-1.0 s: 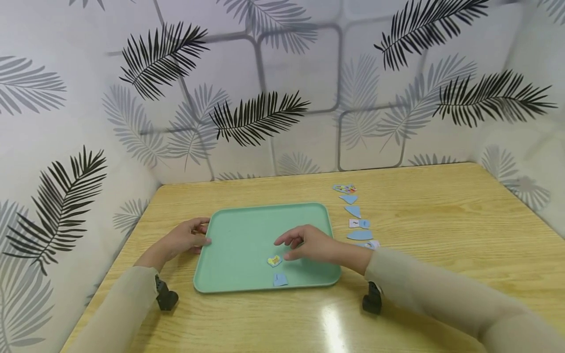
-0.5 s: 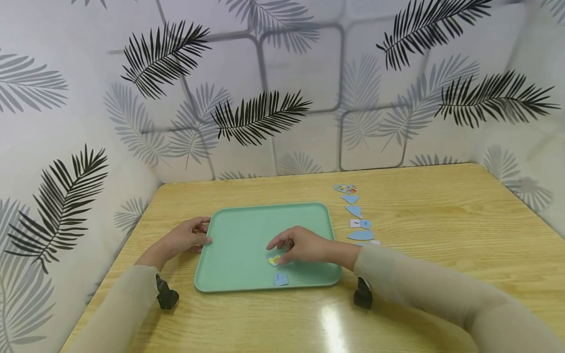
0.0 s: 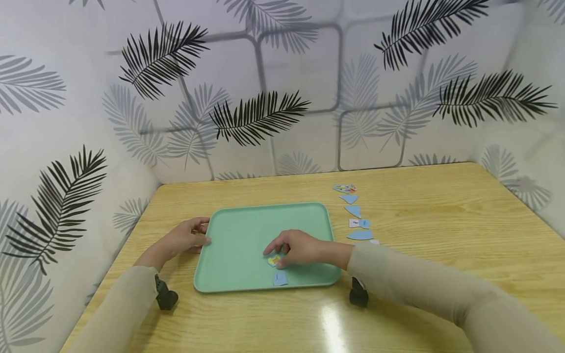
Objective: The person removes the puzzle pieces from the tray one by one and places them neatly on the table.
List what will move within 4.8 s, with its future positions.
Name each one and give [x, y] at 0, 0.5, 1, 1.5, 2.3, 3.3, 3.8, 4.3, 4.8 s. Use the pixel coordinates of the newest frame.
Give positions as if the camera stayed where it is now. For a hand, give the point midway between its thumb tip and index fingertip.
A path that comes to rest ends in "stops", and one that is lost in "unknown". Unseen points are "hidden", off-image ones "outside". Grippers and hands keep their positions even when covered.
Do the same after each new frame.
yellow patterned puzzle piece: [275, 261] [274, 260] [274, 260] [275, 261] [287, 254] [330, 243] [353, 248] [360, 255] [362, 258]
right hand: [274, 255] [273, 255] [273, 257] [273, 257] [285, 251] [324, 239] [345, 243] [351, 249] [354, 252]

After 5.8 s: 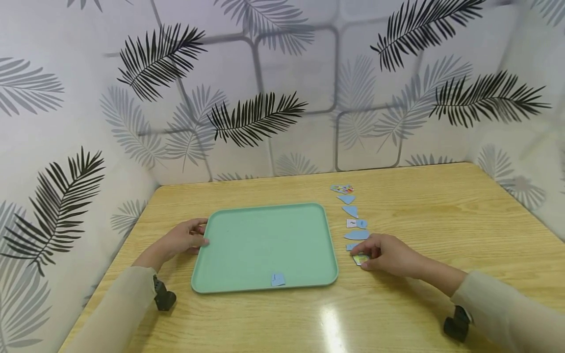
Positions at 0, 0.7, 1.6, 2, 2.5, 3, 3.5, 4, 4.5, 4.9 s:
right hand: [351, 253] [352, 254] [349, 248] [333, 246] [310, 251] [288, 263] [281, 269] [279, 272] stops

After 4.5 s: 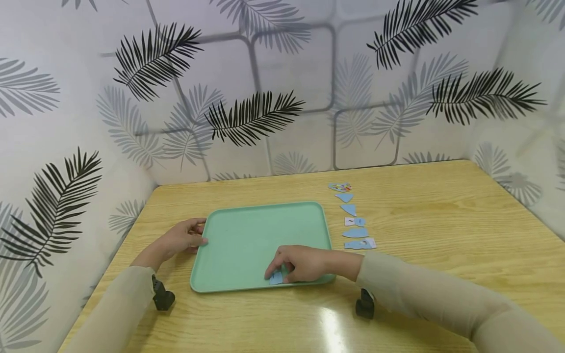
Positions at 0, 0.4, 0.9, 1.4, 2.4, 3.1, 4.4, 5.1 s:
squarish light blue puzzle piece: [276, 278] [276, 278] [277, 278] [279, 275] [306, 263] [336, 267] [365, 275] [366, 276]
right hand: [278, 272] [279, 273] [278, 273] [280, 270] [304, 258] [332, 261] [358, 269] [358, 270]

